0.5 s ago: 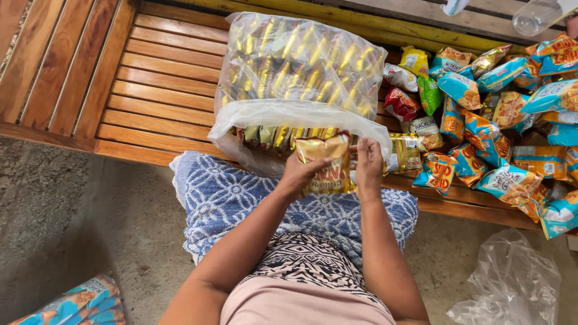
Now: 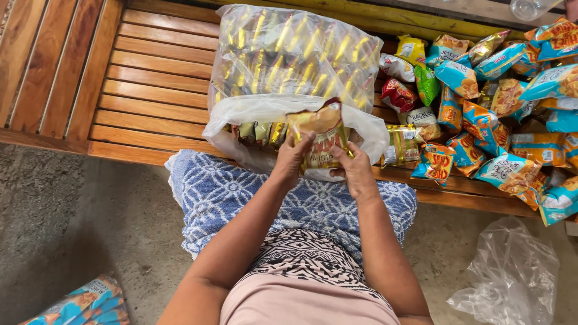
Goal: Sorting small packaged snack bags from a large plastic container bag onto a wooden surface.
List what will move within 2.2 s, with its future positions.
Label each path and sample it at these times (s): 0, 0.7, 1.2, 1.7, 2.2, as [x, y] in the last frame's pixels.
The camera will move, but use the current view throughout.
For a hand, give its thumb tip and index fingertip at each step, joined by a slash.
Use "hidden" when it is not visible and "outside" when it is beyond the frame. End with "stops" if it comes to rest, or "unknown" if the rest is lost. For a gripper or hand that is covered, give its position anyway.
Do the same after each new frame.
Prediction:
gold snack bag with red lettering: [320, 137] [350, 127] [345, 128] [318, 145] [323, 152]
left hand: [312, 135]/[308, 132] [312, 139]/[308, 143] [315, 143]/[312, 146] [317, 145]/[315, 133] [294, 133]/[291, 129]
right hand: [334, 149]/[333, 143] [350, 146]/[351, 140] [345, 148]/[349, 141] [331, 158]/[338, 149] [331, 156]/[327, 153]

